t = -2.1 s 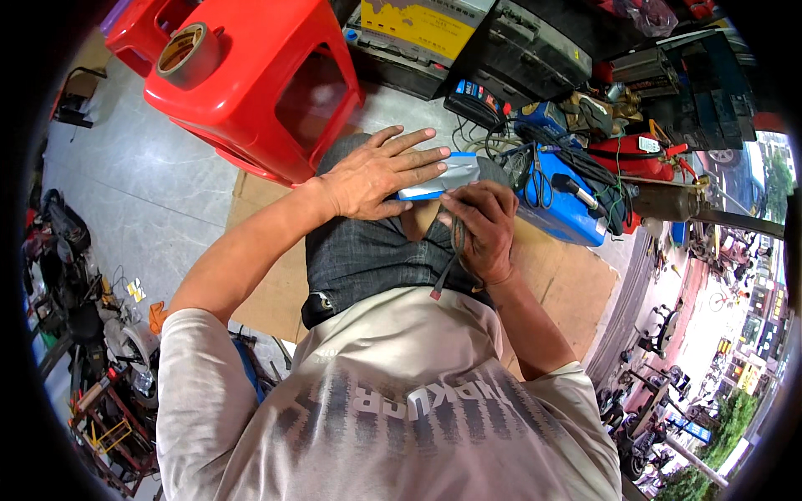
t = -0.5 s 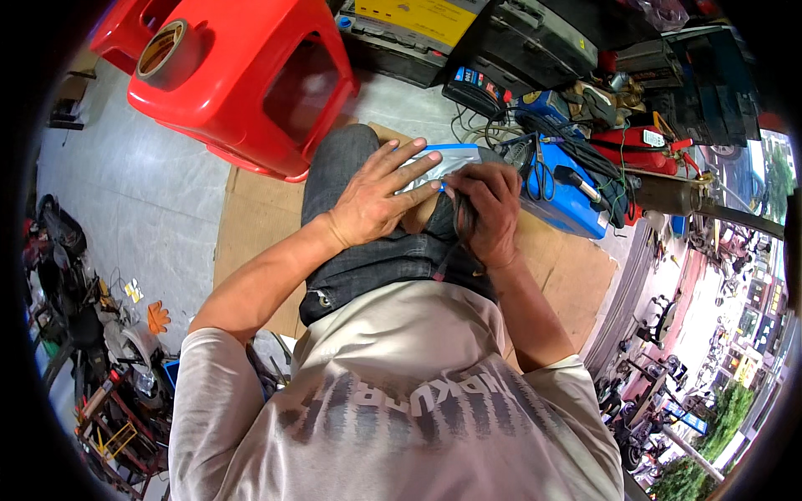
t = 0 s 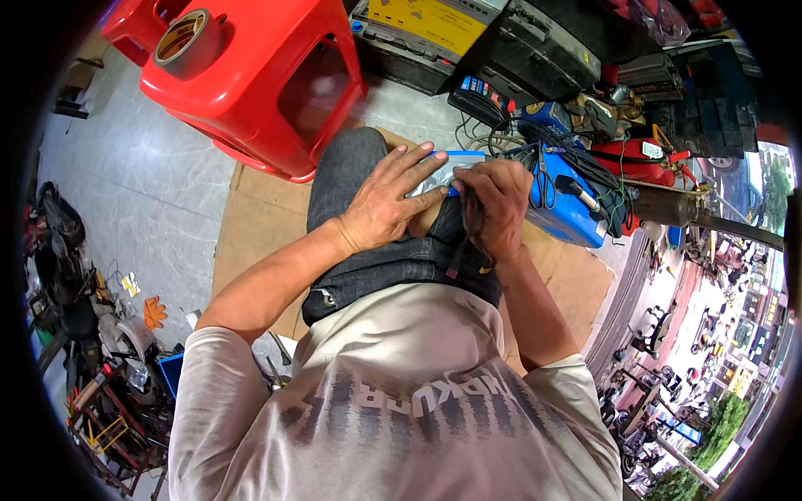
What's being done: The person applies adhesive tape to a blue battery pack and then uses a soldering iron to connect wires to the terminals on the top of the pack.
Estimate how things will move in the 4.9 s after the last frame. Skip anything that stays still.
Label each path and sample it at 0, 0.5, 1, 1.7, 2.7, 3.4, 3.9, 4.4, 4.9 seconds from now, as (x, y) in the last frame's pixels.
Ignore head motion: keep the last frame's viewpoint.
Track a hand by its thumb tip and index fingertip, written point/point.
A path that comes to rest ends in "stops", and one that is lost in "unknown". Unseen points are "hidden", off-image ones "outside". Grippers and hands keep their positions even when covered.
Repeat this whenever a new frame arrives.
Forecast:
left hand: (416, 205)/(448, 190) (399, 207)/(408, 175) (396, 204)/(414, 173) (414, 205)/(428, 169) (406, 203)/(437, 181) (396, 198)/(414, 171) (421, 180)/(397, 151) (422, 189)/(401, 153) (415, 196)/(402, 155)
right hand: (460, 185)/(460, 172) (451, 196)/(462, 199) (433, 208)/(430, 213) (441, 204)/(441, 207) (431, 216)/(434, 202) (463, 232)/(464, 209) (487, 155)/(491, 136) (423, 181)/(419, 154) (415, 186)/(413, 156)

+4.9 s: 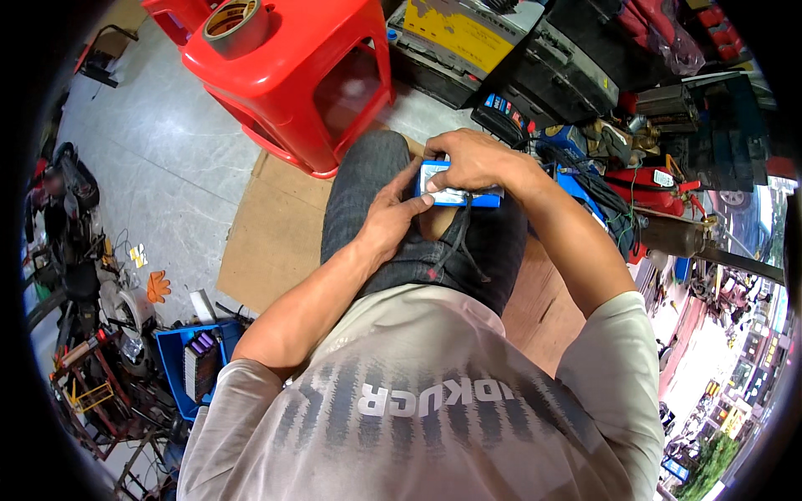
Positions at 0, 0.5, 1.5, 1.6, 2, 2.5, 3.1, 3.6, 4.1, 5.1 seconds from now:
left hand: (432, 199)/(424, 160) (433, 202)/(422, 166) (421, 179)/(427, 181) (422, 179)/(428, 182) (426, 178)/(430, 183) (427, 174)/(429, 182) (413, 180)/(416, 189) (402, 174)/(404, 184) (417, 173)/(417, 162) (429, 177)/(425, 166)
right hand: (434, 190)/(434, 162) (439, 188)/(435, 161) (435, 175)/(433, 159) (434, 174)/(431, 159) (437, 176)/(431, 157) (439, 187)/(429, 158) (427, 191)/(428, 162) (426, 166)/(433, 162) (440, 149)/(440, 151) (450, 154)/(443, 150)

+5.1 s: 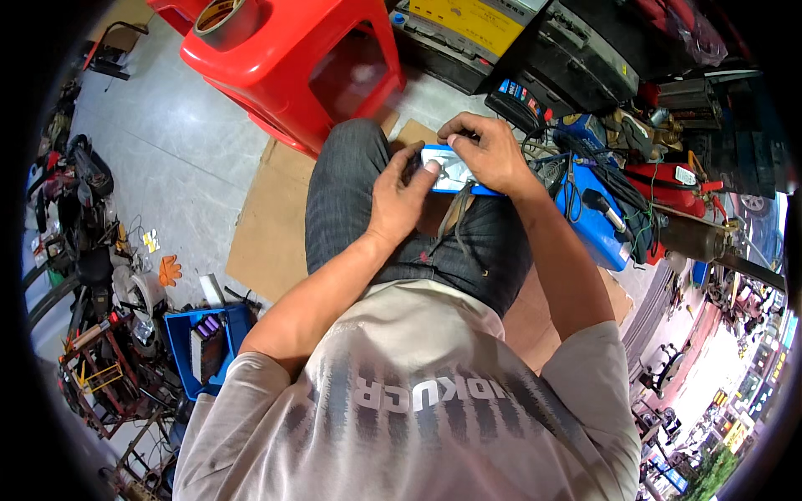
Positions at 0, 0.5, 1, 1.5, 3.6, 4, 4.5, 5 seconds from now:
left hand: (430, 164)/(428, 152) (414, 141)/(429, 152) (428, 148)/(432, 141) (443, 165)/(444, 157) (475, 172)/(465, 152) (476, 172)/(466, 152) (445, 186)/(475, 162) (455, 186)/(455, 174)
right hand: (453, 139)/(446, 135) (454, 141)/(447, 136) (505, 103)/(494, 103) (513, 149)/(499, 149) unknown

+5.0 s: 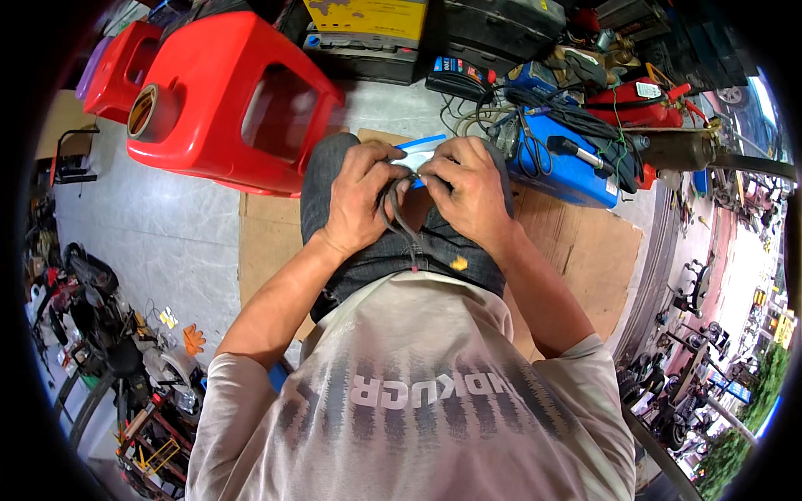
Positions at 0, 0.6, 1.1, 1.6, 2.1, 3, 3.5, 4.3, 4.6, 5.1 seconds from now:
left hand: (404, 184)/(399, 173) (395, 177)/(397, 166) (411, 182)/(409, 168) (407, 179)/(405, 170) (413, 187)/(407, 169) (413, 186)/(407, 167) (410, 188)/(419, 178) (421, 205)/(431, 172) (412, 205)/(424, 174) (418, 191)/(421, 170)
right hand: (429, 179)/(428, 174) (428, 182)/(428, 178) (429, 186)/(427, 181) (426, 183)/(428, 177) (429, 187)/(427, 181) (429, 191)/(425, 184) (439, 215)/(431, 205) (451, 180)/(455, 161) (452, 173)/(455, 153) (455, 178)/(451, 160)

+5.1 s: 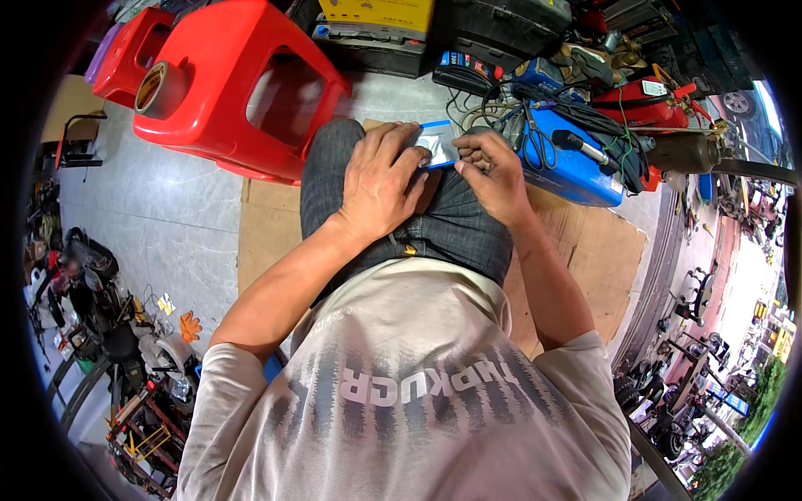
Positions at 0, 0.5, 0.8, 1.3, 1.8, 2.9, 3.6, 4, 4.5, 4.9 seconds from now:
left hand: (419, 175)/(424, 153) (422, 174)/(426, 149) (430, 172)/(430, 148) (433, 171)/(425, 141) (436, 163)/(429, 132) (434, 155)/(426, 132) (434, 152)/(424, 133) (437, 163)/(429, 137) (436, 169)/(436, 142) (432, 171)/(438, 136)
right hand: (458, 165)/(454, 147) (462, 157)/(458, 145) (452, 168)/(452, 144) (453, 160)/(451, 145) (477, 147)/(477, 134) (460, 155)/(454, 138) (455, 147)/(455, 138) (458, 141)/(457, 137) (461, 154)/(461, 146) (459, 159)/(459, 149)

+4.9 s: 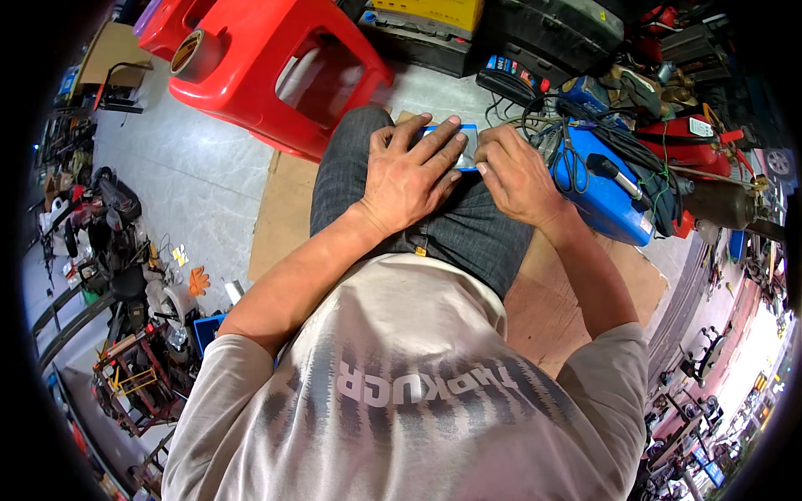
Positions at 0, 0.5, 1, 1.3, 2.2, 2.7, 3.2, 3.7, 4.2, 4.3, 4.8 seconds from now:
left hand: (452, 173)/(463, 138) (446, 181)/(463, 157) (437, 180)/(467, 155) (435, 183)/(466, 163) (434, 156)/(439, 139) (455, 163)/(446, 126) (436, 158)/(444, 124) (436, 159)/(444, 121) (434, 157)/(444, 118) (434, 156)/(445, 118) (431, 146)/(443, 122)
right hand: (481, 166)/(483, 155) (482, 170)/(483, 158) (483, 169)/(484, 159) (485, 171)/(483, 162) (462, 95)/(475, 108) (490, 118)/(491, 114) (444, 163)/(454, 124) (452, 176)/(460, 129) (447, 169)/(453, 130) (444, 168)/(451, 131) (449, 161)/(456, 135)

